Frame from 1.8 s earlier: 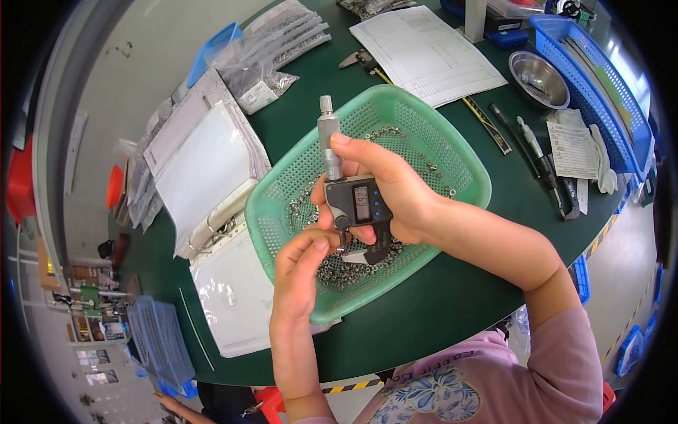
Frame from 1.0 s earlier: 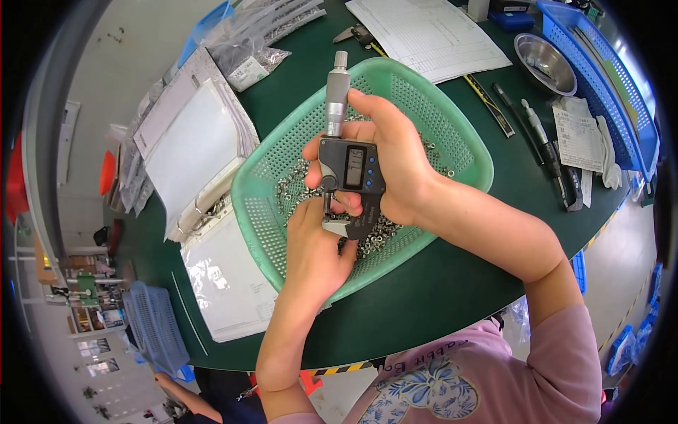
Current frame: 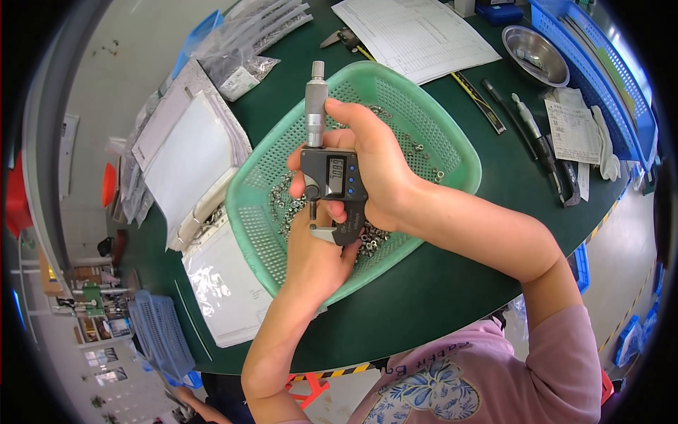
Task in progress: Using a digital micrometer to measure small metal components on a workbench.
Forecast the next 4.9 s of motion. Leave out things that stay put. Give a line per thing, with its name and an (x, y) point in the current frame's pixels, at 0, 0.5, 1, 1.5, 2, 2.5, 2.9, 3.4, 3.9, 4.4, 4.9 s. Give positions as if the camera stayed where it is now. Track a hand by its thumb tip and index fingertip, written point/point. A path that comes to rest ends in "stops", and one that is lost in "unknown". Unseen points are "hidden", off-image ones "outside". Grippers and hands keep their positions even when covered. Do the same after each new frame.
digital micrometer: (326, 170) (329, 168) (321, 188) (320, 190) (321, 190) (318, 196) (319, 191) (322, 178) stops
small metal nut: hidden (311, 223) (313, 238) (321, 240) (323, 241) (329, 247) (323, 248) hidden hidden hidden hidden
left hand: (351, 239)/(346, 211) (312, 230)/(302, 218) (309, 243)/(299, 239) (325, 249)/(310, 246) (325, 249)/(308, 248) (332, 257)/(317, 252) (314, 248)/(311, 245) (307, 224)/(297, 215) (355, 255)/(351, 237) (364, 249)/(361, 223) (344, 242)/(334, 226)
right hand: (333, 103)/(297, 168) (337, 99)/(299, 160) (320, 119)/(288, 194) (315, 123)/(294, 196) (315, 124)/(293, 197) (300, 140)/(294, 210) (301, 134)/(295, 203) (316, 113)/(291, 185) (324, 110)/(295, 177) stops

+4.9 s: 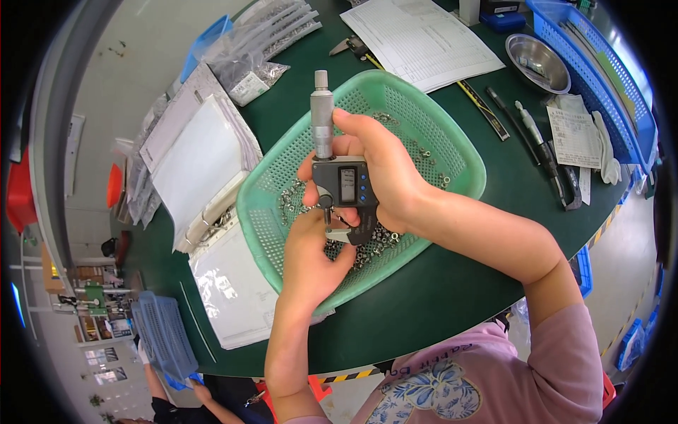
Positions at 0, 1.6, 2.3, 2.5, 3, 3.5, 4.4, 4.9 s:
digital micrometer: (337, 178) (335, 186) (339, 189) stops
small metal nut: hidden hidden (318, 231) (323, 237) (333, 244) (332, 242) hidden hidden
small metal nut: hidden hidden hidden hidden hidden hidden (320, 223) (325, 243)
left hand: (353, 245)/(343, 230) (317, 228)/(304, 210) (316, 235)/(310, 237) (321, 244)/(311, 243) (335, 253)/(323, 251) (327, 242)/(323, 237) (319, 230)/(315, 226) (325, 251)/(315, 236)
right hand: (339, 113)/(307, 178) (325, 121)/(306, 191) (341, 119)/(309, 186) (338, 123)/(308, 189) (331, 128)/(309, 198) (319, 131)/(310, 199) (334, 121)/(306, 189) (337, 119)/(303, 195)

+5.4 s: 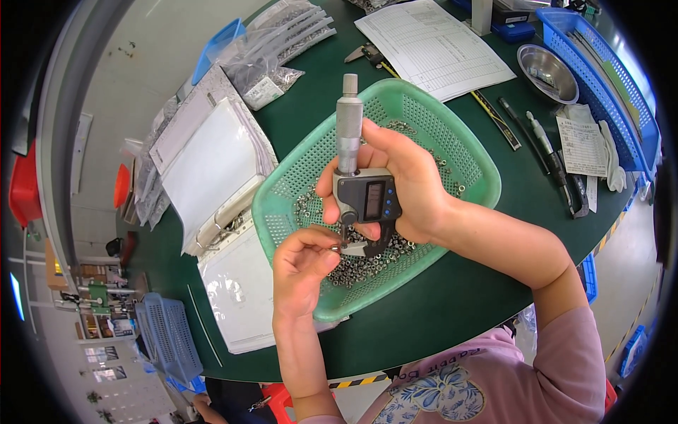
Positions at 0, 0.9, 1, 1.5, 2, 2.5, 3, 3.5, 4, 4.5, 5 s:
left hand: (336, 259)/(328, 242) (343, 260)/(334, 246) (343, 260)/(335, 246) (316, 239)/(320, 232) (325, 244)/(323, 231) (343, 261)/(332, 244) (344, 261)/(335, 246) (340, 256)/(335, 243) (340, 268)/(331, 260) (332, 239)/(330, 230) (335, 242)/(348, 233)
right hand: (365, 120)/(327, 191) (361, 126)/(324, 204) (357, 129)/(324, 205) (353, 125)/(327, 197) (358, 124)/(324, 198) (354, 133)/(327, 202) (353, 133)/(326, 202) (344, 137)/(325, 207) (349, 127)/(326, 196) (351, 130)/(326, 201) (370, 115)/(328, 190)

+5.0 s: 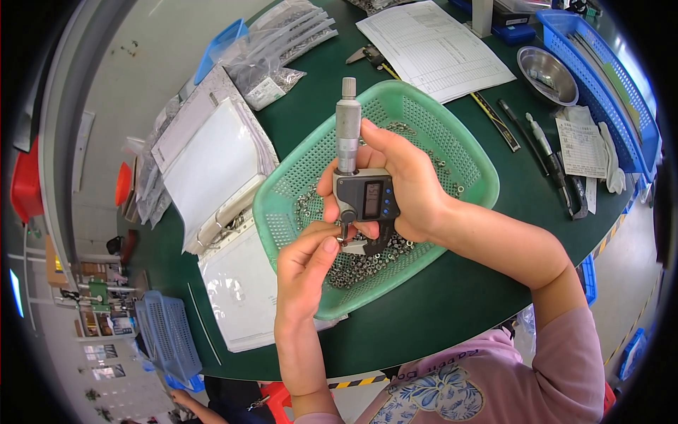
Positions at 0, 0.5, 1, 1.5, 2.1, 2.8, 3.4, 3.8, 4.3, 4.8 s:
digital micrometer: (359, 191) (358, 191) (358, 190) (358, 193) (357, 194) (357, 195) (365, 191) (379, 183) (399, 167) (404, 169)
left hand: (335, 241)/(348, 232) (338, 243)/(350, 236) (335, 256)/(323, 241) (336, 264)/(333, 261) (339, 255)/(337, 245) (342, 256)/(339, 247) (336, 258)/(324, 252) (351, 249)/(349, 244) (361, 204)/(352, 204) (358, 207)/(358, 200)
right hand: (370, 116)/(329, 189) (362, 120)/(327, 190) (352, 124)/(328, 194) (361, 125)/(326, 191) (357, 127)/(326, 201) (351, 130)/(327, 201) (353, 126)/(334, 195) (378, 108)/(351, 174) (391, 96)/(368, 155) (394, 107)/(370, 155)

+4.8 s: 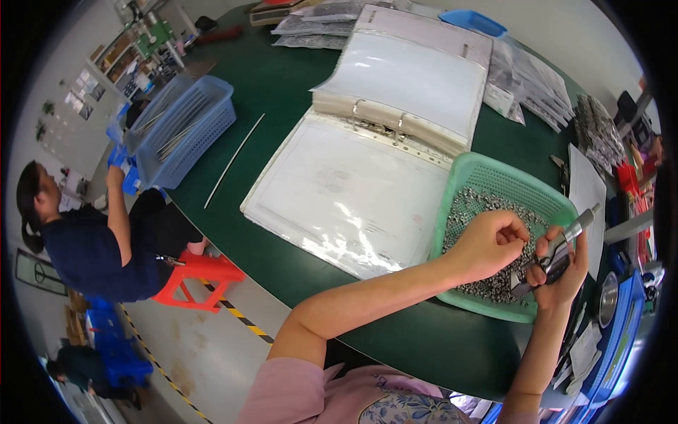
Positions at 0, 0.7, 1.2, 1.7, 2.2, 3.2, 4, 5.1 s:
digital micrometer: (554, 258) (549, 250) (549, 245) (547, 245) (554, 247) (542, 243) (541, 246) (548, 247)
small metal nut: (524, 241) (502, 257) (499, 250) (498, 252) (499, 254) hidden hidden hidden
left hand: (519, 246)/(521, 242) (498, 256)/(502, 244) (495, 249)/(500, 240) (494, 252)/(499, 241) (496, 254)/(499, 245) (443, 252)/(448, 247) (491, 256)/(496, 250) (454, 241)/(459, 229)
right hand: (581, 228)/(554, 232) (583, 227)/(544, 226) (580, 221)/(543, 222) (579, 222)/(542, 222) (584, 219)/(544, 225) (575, 216)/(535, 220) (570, 217)/(533, 226) (575, 215)/(532, 233)

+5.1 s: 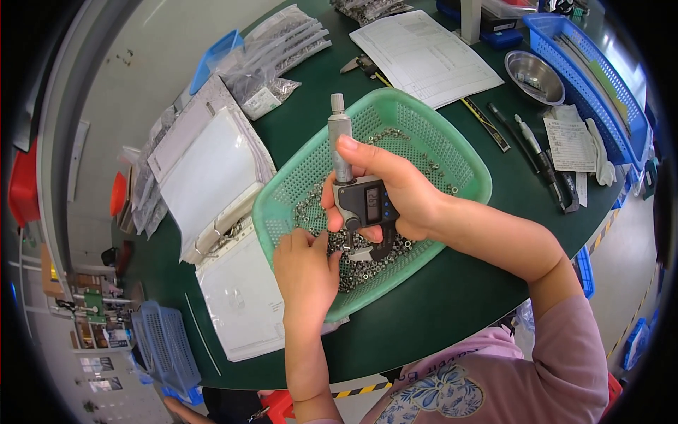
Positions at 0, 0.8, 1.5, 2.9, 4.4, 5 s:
small metal nut: hidden (336, 237) (345, 249) (343, 248) (345, 245) (349, 245)
left hand: (331, 250)/(325, 238) (335, 246)/(330, 241) (339, 253)/(339, 246) (335, 251)/(339, 244) (342, 250)/(338, 237) (344, 249)/(341, 239)
right hand: (344, 135)/(332, 207) (359, 130)/(330, 197) (359, 130)/(330, 201) unknown

